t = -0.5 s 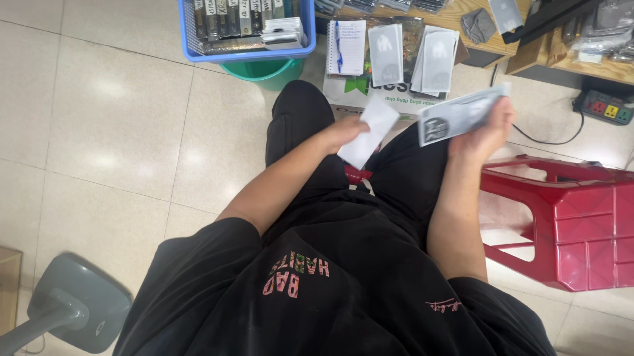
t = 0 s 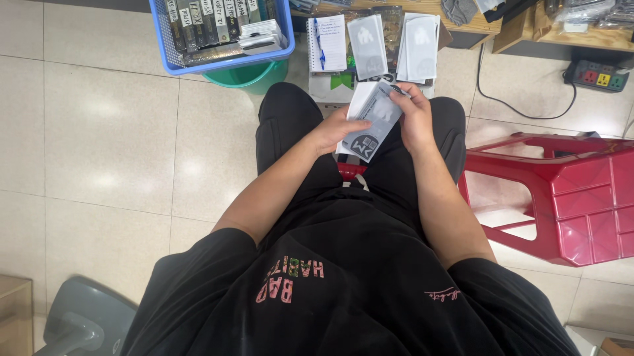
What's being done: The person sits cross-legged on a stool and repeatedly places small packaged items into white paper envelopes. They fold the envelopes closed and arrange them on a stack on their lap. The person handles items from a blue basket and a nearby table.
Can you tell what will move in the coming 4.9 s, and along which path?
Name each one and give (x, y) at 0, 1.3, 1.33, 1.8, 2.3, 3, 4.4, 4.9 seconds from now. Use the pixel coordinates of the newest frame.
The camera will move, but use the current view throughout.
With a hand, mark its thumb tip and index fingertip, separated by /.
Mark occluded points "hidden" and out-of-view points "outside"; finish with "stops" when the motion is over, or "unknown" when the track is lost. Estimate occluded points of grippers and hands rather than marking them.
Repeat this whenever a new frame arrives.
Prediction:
white paper envelope: (357, 109) (343, 87) (342, 87) (329, 82) (320, 78) (338, 86) (333, 105) (326, 95)
translucent sleeve with black logo: (374, 121) (385, 94) (385, 94) (371, 87) (356, 74) (362, 95) (344, 116) hidden
black screen protector: (375, 121) (386, 94) (385, 94) (373, 87) (474, 77) (379, 109) (352, 107) (341, 99)
left hand: (379, 129)/(378, 112) (359, 103)/(360, 93) (357, 103)/(360, 93) (341, 85)/(343, 78) (325, 80)/(331, 77) (345, 90)/(353, 91) (338, 85)/(373, 104) (323, 81)/(355, 91)
right hand: (392, 96)/(393, 92) (427, 78)/(426, 80) (427, 78)/(427, 81) (411, 80)/(410, 80) (504, 81)/(497, 76) (400, 83)/(392, 88) (365, 71)/(371, 54) (325, 159)/(327, 115)

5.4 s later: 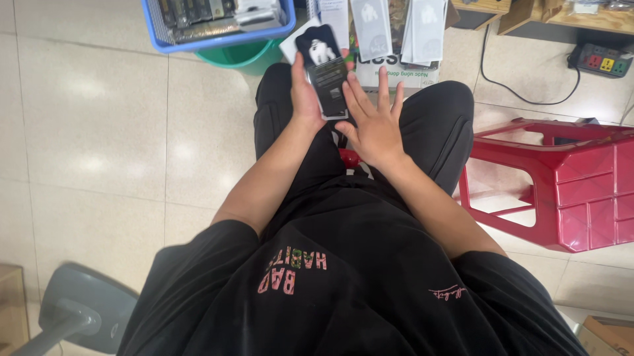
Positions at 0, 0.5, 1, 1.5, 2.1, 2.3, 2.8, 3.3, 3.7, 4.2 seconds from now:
white paper envelope: (303, 54) (334, 75) (325, 64) (319, 55) (314, 56) (321, 53) (339, 64) (347, 67) (356, 78) (359, 78)
translucent sleeve with black logo: hidden hidden (343, 82) hidden hidden hidden (350, 87) (364, 86) (368, 94) (371, 95)
black screen protector: (326, 72) (349, 85) (355, 61) (329, 80) (323, 77) (329, 78) (366, 82) (426, 99) (452, 84) (452, 79)
left hand: (301, 57)/(343, 52) (326, 63)/(346, 67) (321, 52)/(355, 54) (294, 52)/(344, 47) (287, 53)/(336, 45) (293, 54)/(348, 48) (355, 73)/(364, 65) (367, 84)/(362, 69) (376, 99)/(367, 73) (371, 99)/(367, 76)
right hand: (332, 135)/(341, 91) (336, 100)/(335, 58) (365, 87)/(374, 72) (326, 122)/(335, 91) (317, 128)/(325, 77) (315, 115)/(322, 66) (355, 78)/(387, 28) (444, 85)/(449, 64) (481, 93)/(476, 93) (478, 87)/(488, 88)

